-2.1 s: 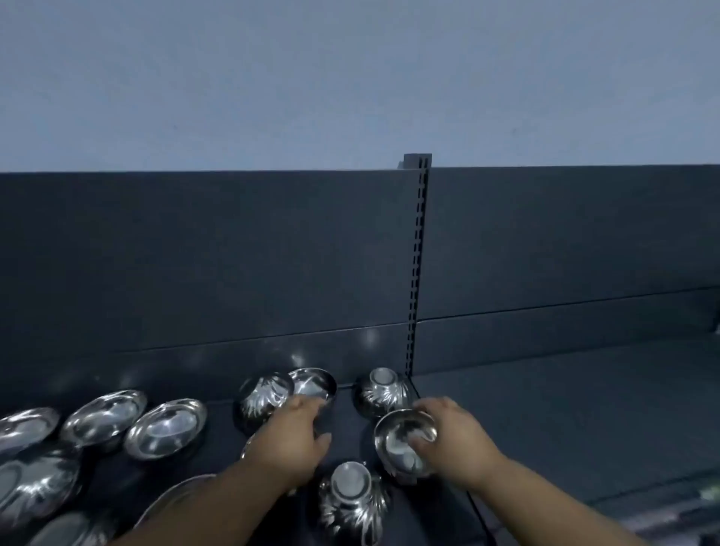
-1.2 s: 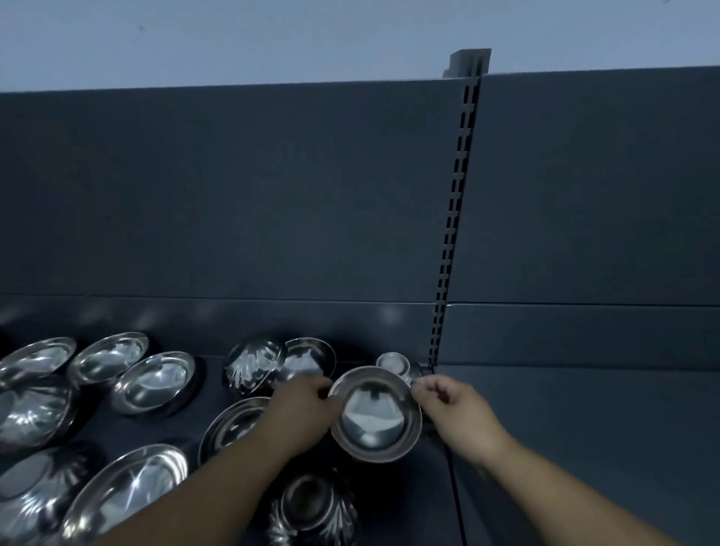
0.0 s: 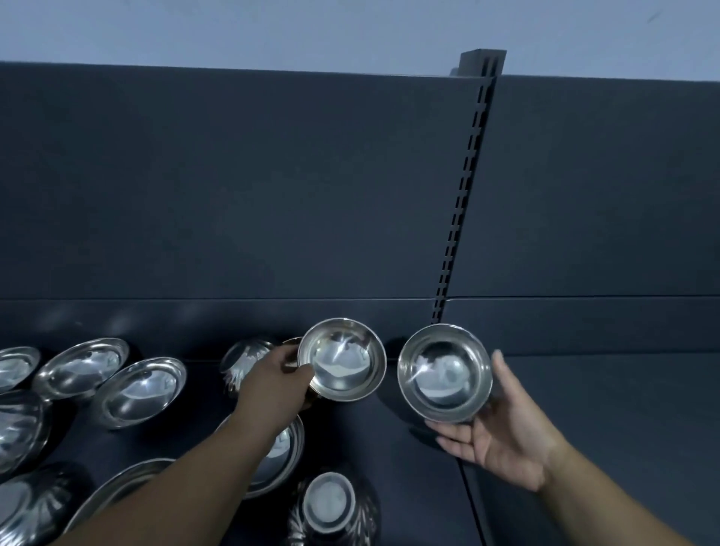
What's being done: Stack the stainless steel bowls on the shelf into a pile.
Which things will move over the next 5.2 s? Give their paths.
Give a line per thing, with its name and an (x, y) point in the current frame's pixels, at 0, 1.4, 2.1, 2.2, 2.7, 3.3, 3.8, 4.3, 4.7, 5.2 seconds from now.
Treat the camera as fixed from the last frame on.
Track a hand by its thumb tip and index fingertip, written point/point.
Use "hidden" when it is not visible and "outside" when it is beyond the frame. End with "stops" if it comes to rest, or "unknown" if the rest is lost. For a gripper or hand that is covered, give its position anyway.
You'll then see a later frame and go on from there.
stainless steel bowl: (342, 359) (377, 403) stops
stainless steel bowl: (444, 373) (376, 424) stops
stainless steel bowl: (332, 510) (332, 510) (378, 498) (395, 466) (402, 399) (428, 327) (390, 345) (373, 358) (378, 356) (389, 365)
stainless steel bowl: (276, 455) (276, 455) (279, 449) (282, 451) (290, 451) (356, 367) (362, 384) (383, 396) stops
left hand: (311, 367)/(313, 348) (291, 476)/(280, 419) (303, 490)/(311, 476) (311, 501)/(315, 480) (274, 440)/(277, 448) (325, 371)/(328, 355) (329, 366)/(332, 362) (336, 366)/(336, 353) (350, 380)/(337, 354) (344, 391)/(326, 363)
right hand: (478, 352)/(429, 383) (390, 393)/(408, 400) (370, 532)/(378, 452) (386, 467)/(389, 441) (424, 366)/(384, 391) (452, 289)/(429, 329) (415, 310)/(421, 341) (409, 335)/(414, 359) (411, 356)/(409, 360) (430, 377)/(437, 372)

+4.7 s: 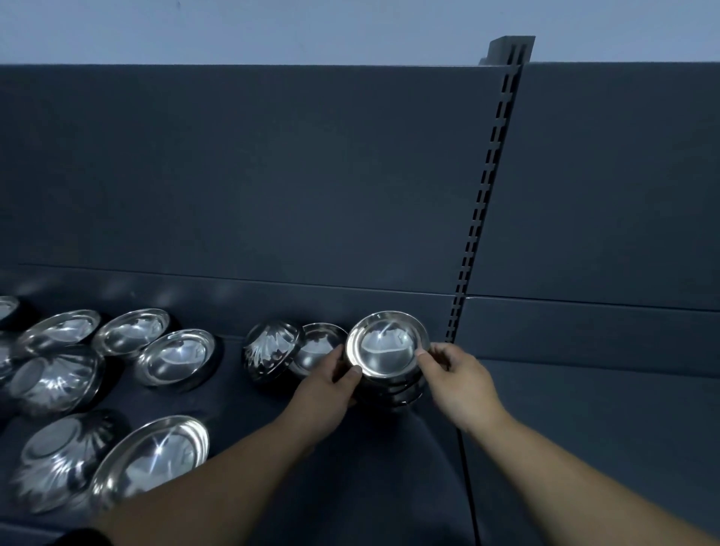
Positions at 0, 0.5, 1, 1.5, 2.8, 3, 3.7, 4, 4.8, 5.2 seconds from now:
stainless steel bowl: (151, 462) (151, 462) (151, 462) (170, 463) (207, 462) stops
stainless steel bowl: (62, 459) (62, 459) (62, 459) (56, 468) (115, 394) (136, 380) (167, 345) (171, 355) (148, 369) (133, 367)
stainless steel bowl: (272, 349) (272, 349) (272, 349) (272, 349) (272, 349) (272, 349) (278, 353) (281, 352) (267, 334) (267, 328)
left hand: (358, 365)/(350, 340) (349, 375)/(337, 347) (143, 381)/(153, 340) (67, 482)/(105, 407) (114, 435)/(139, 343) (114, 415)/(146, 329) (145, 358)/(160, 346) (144, 363)/(158, 364) (118, 378)/(134, 377) (104, 376)/(120, 374)
right hand: (419, 348)/(419, 352) (434, 370)/(442, 366) (207, 427)/(237, 407) (204, 446)/(213, 434) (200, 404)/(217, 380) (182, 389)/(191, 344) (250, 339)/(257, 323) (270, 378)/(245, 328) (264, 339)/(234, 302) (266, 311)/(249, 270)

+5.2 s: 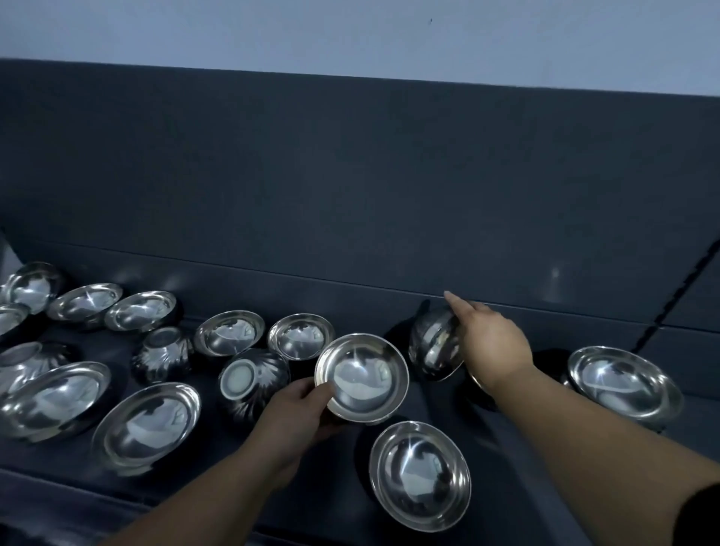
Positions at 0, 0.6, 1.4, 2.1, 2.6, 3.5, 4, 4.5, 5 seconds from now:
stainless steel bowl: (420, 475) (420, 475) (420, 475) (420, 460) (424, 456) (445, 456) (489, 430) (493, 420) (493, 420)
stainless steel bowl: (361, 378) (403, 425) (413, 496) (425, 448) (429, 444) (450, 446) (493, 420) (496, 410) (496, 410)
stainless steel bowl: (436, 342) (490, 371) (426, 444) (424, 402) (425, 401) (452, 434) (494, 409) (498, 400) (498, 400)
stainless steel bowl: (506, 371) (506, 371) (506, 371) (506, 371) (495, 350) (458, 390) (497, 367) (504, 362) (504, 362)
left hand: (337, 385)/(346, 383) (373, 411)/(379, 417) (372, 427)/(375, 410) (397, 410)/(400, 396) (394, 402)/(397, 391) (429, 408)/(420, 386) (471, 392)/(466, 373) (446, 441)/(427, 397) (221, 420)/(227, 372)
right hand: (474, 329)/(448, 285) (534, 372)/(523, 389) (469, 438)/(475, 479) (516, 401)/(500, 418) (522, 377)/(502, 389) (504, 431)/(495, 423) (507, 451)/(532, 386) (491, 469)/(492, 435) (290, 422)/(312, 394)

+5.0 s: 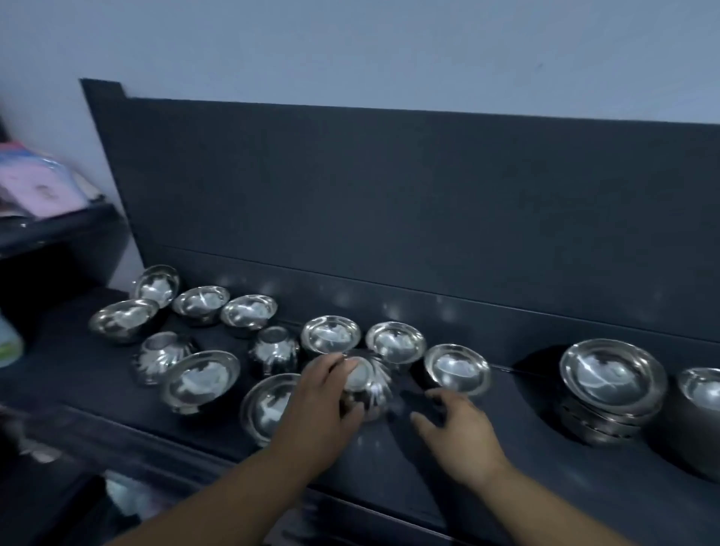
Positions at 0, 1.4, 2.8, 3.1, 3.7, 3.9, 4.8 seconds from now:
stainless steel bowl: (362, 383) (388, 385) (408, 400) (408, 400) (408, 400) (408, 400) (420, 418)
stainless steel bowl: (268, 408) (375, 425) (408, 434) (408, 434) (408, 434) (408, 434) (421, 434)
stainless steel bowl: (457, 370) (457, 370) (474, 340) (456, 354) (420, 370) (414, 372) (424, 407)
stainless steel bowl: (395, 343) (395, 343) (395, 343) (395, 342) (388, 301) (388, 312) (437, 377)
left hand: (364, 404)/(356, 364) (350, 369)/(359, 373) (377, 361)/(381, 376) (387, 352)/(393, 369) (360, 303)/(367, 310) (358, 312)/(369, 322) (403, 355)/(410, 354)
right hand: (412, 414)/(424, 392) (403, 411)/(388, 402) (500, 345)/(496, 349) (487, 355)/(479, 355) (447, 354)/(451, 360) (445, 361)/(448, 365) (454, 395)/(474, 388)

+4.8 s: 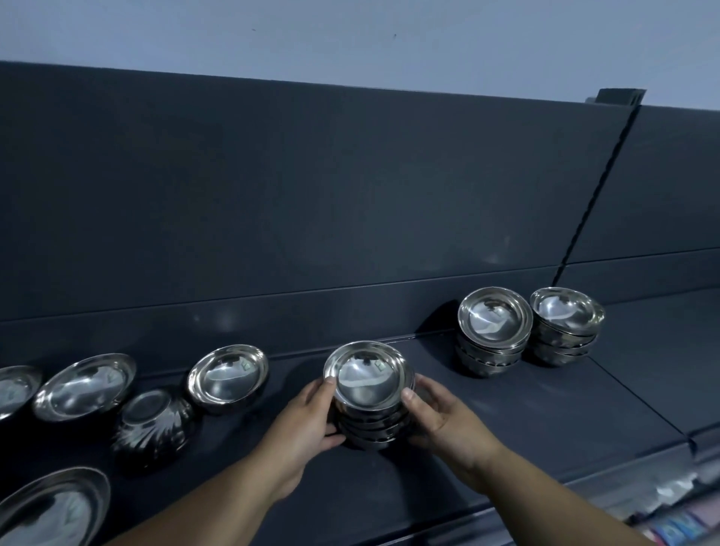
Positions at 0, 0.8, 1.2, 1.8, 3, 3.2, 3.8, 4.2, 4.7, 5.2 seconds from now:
stainless steel bowl: (370, 430) (438, 384) stops
stainless steel bowl: (370, 442) (438, 396) stops
stainless steel bowl: (370, 417) (437, 372) stops
stainless steel bowl: (368, 377) (424, 340) stops
stainless steel bowl: (227, 376) (227, 376) (227, 376) (227, 376) (146, 399) (103, 470) (78, 495) (83, 485) (116, 478) (116, 478)
stainless steel bowl: (51, 512) (51, 512) (51, 512) (51, 512) (51, 512) (51, 512) outside (92, 537) (122, 520) (122, 520)
stainless steel bowl: (152, 426) (152, 426) (152, 426) (152, 426) (152, 426) (152, 426) (150, 417) (172, 407) (117, 390) (11, 394)
stainless steel bowl: (84, 387) (84, 387) (84, 387) (84, 387) (84, 387) (84, 387) (84, 387) (84, 387) (84, 387) (100, 384)
left hand: (333, 372)/(337, 366) (440, 421)/(391, 391) (343, 480)/(306, 424) outside outside/(33, 480) (27, 482)/(48, 489) (1, 515)/(16, 499) (4, 506)/(23, 491) (86, 433)/(48, 372) outside
right hand: (401, 396)/(404, 374) (456, 421)/(459, 402) (374, 479)/(362, 425) (104, 525)/(129, 459) (179, 389)/(178, 392) (138, 434)/(140, 431) (157, 461)/(143, 381) (173, 450)/(172, 369) (110, 408)/(114, 353) (26, 327)/(9, 412)

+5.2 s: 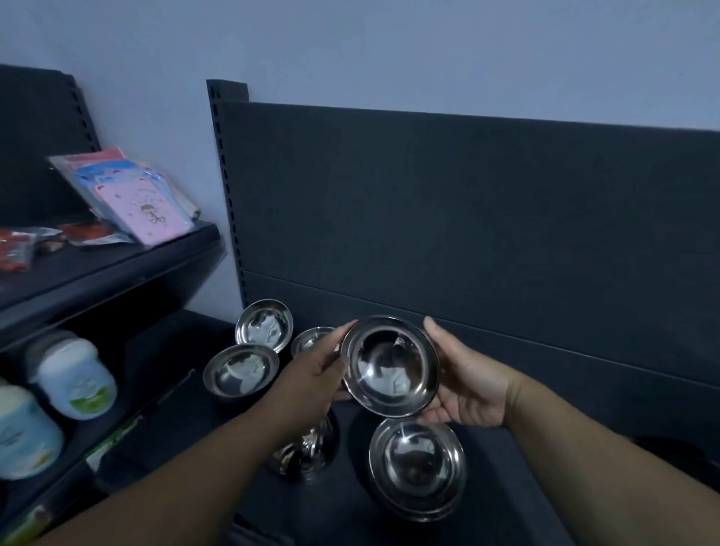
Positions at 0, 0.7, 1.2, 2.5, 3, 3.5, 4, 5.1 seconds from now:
stainless steel bowl: (417, 463) (417, 463) (417, 463) (439, 494) outside (694, 534) (694, 534) hidden
stainless steel bowl: (420, 512) (420, 512) (420, 512) (436, 508) outside outside outside hidden
stainless steel bowl: (389, 366) (338, 352) (417, 418) (445, 482) (652, 538) (707, 519) (707, 519) hidden
stainless steel bowl: (393, 370) (405, 372) (459, 340) (453, 438) (668, 493) (713, 476) (713, 476) hidden
stainless steel bowl: (304, 450) (304, 450) (304, 450) (304, 450) (304, 450) (304, 450) (304, 450) (304, 427)
left hand: (348, 358)/(364, 326) (308, 349)/(311, 328) (376, 412)/(389, 404) (413, 422)/(410, 401) (632, 491)/(595, 452) (669, 491)/(617, 458) (471, 500)/(448, 448) (237, 407)/(243, 383)
right hand: (421, 321)/(381, 378) (414, 379)/(414, 367) (494, 350)/(491, 343) (501, 453)/(481, 457) outside/(695, 519) outside (510, 533)/(508, 486) (273, 434)/(305, 378)

